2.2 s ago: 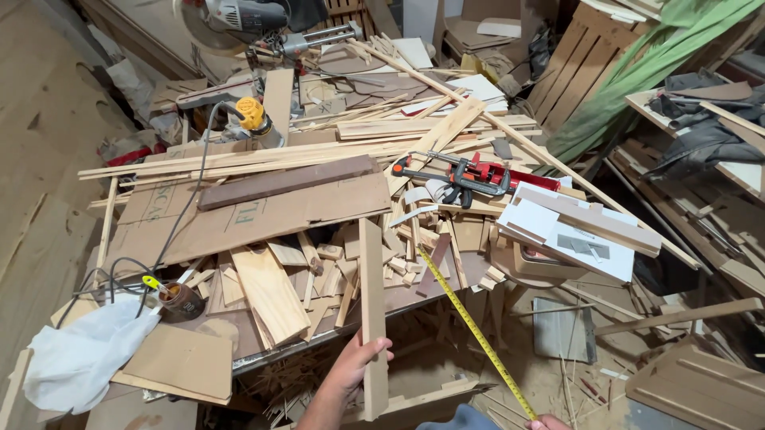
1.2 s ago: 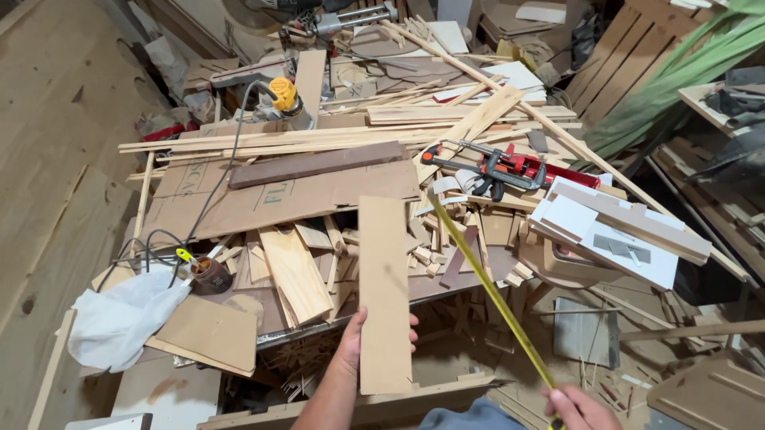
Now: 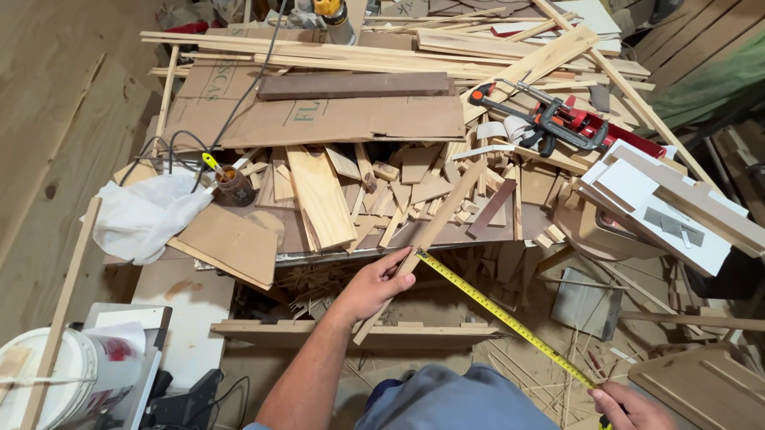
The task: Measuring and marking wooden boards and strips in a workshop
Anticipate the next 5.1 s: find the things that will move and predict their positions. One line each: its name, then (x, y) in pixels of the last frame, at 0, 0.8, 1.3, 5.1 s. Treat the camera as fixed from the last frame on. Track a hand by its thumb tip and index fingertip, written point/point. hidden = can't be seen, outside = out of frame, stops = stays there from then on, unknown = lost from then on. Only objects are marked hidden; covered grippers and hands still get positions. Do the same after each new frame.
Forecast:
short flat MDF board: (424, 245) (426, 256) (435, 257) outside
left hand: (414, 278)/(411, 247) (414, 286)/(409, 252) (422, 287)/(419, 255) outside

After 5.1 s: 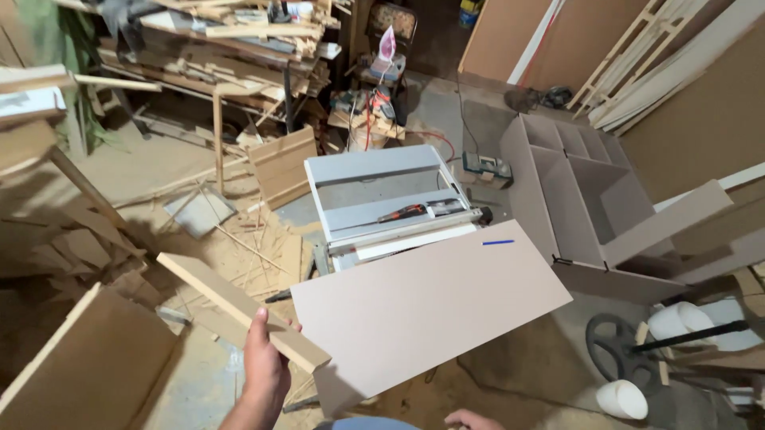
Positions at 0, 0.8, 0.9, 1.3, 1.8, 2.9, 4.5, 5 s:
short flat MDF board: (239, 308) (274, 425) outside outside outside outside outside outside
yellow tape measure: hidden (486, 307) (474, 295) (458, 279) (456, 283) (456, 281) hidden hidden
left hand: (260, 313)/(271, 317) (296, 412)/(305, 409) (318, 425)/(330, 415) outside outside outside outside outside
right hand: (457, 423)/(447, 416) (464, 291)/(460, 260) (451, 283)/(446, 253) (434, 269)/(424, 245) stops

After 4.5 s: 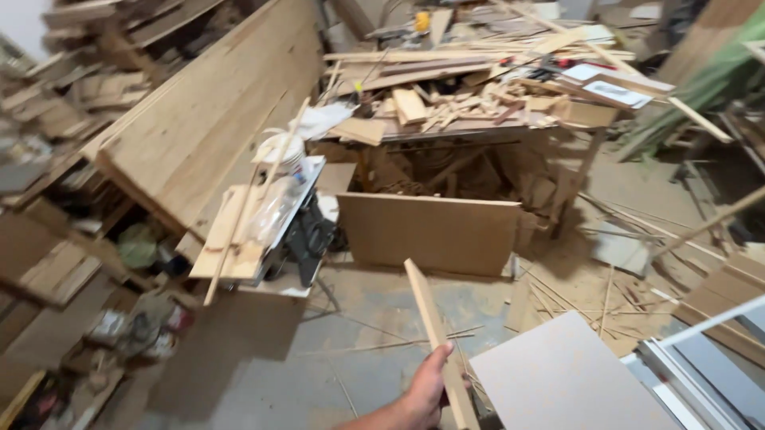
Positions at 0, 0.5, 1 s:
short flat MDF board: (439, 340) (437, 289) (400, 241)
left hand: (449, 343)/(455, 354) (435, 296)/(461, 311) (385, 245)/(413, 257)

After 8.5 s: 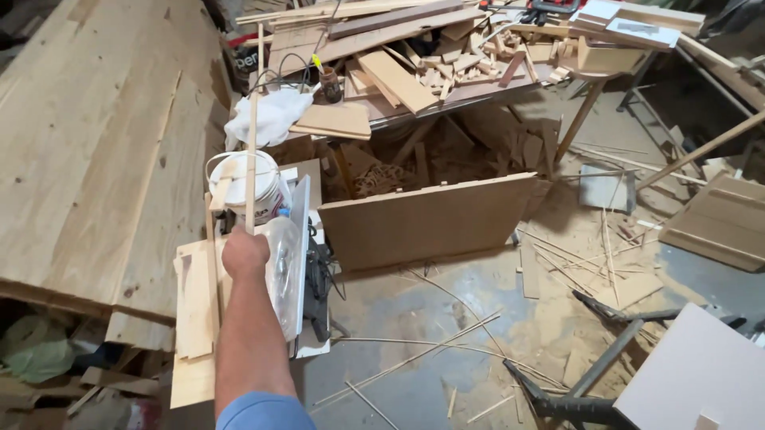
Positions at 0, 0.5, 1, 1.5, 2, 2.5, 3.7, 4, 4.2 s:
long thin wooden strip: (251, 167) (262, 266) outside outside outside outside outside outside outside
left hand: (254, 240)/(247, 232) (260, 362)/(267, 370) outside outside outside outside outside outside outside

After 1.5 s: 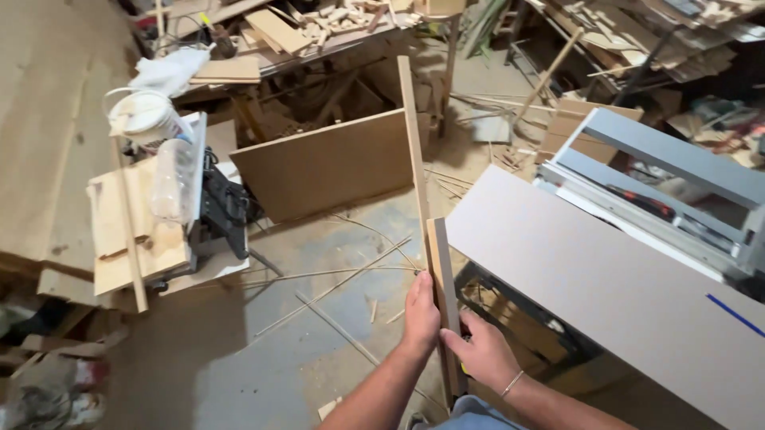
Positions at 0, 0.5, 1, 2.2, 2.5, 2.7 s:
short flat MDF board: (445, 299) (469, 291) (488, 315) (464, 325) (457, 324) (458, 332)
yellow tape measure: (466, 369) (490, 391) (528, 408) (556, 425) (564, 414) (550, 407)
long thin wooden strip: (420, 197) (465, 204) (533, 226) (503, 250) (492, 243) (496, 251)
left hand: (424, 273)/(439, 287) (480, 308)/(472, 289) (492, 348)/(489, 333) (465, 339)/(456, 320) (451, 339)/(452, 321) (448, 343)/(453, 322)
right hand: (445, 333)/(449, 329) (461, 351)/(459, 353) (518, 418)/(516, 368) (536, 395)/(546, 413) (549, 380)/(546, 400) (536, 369)/(535, 391)

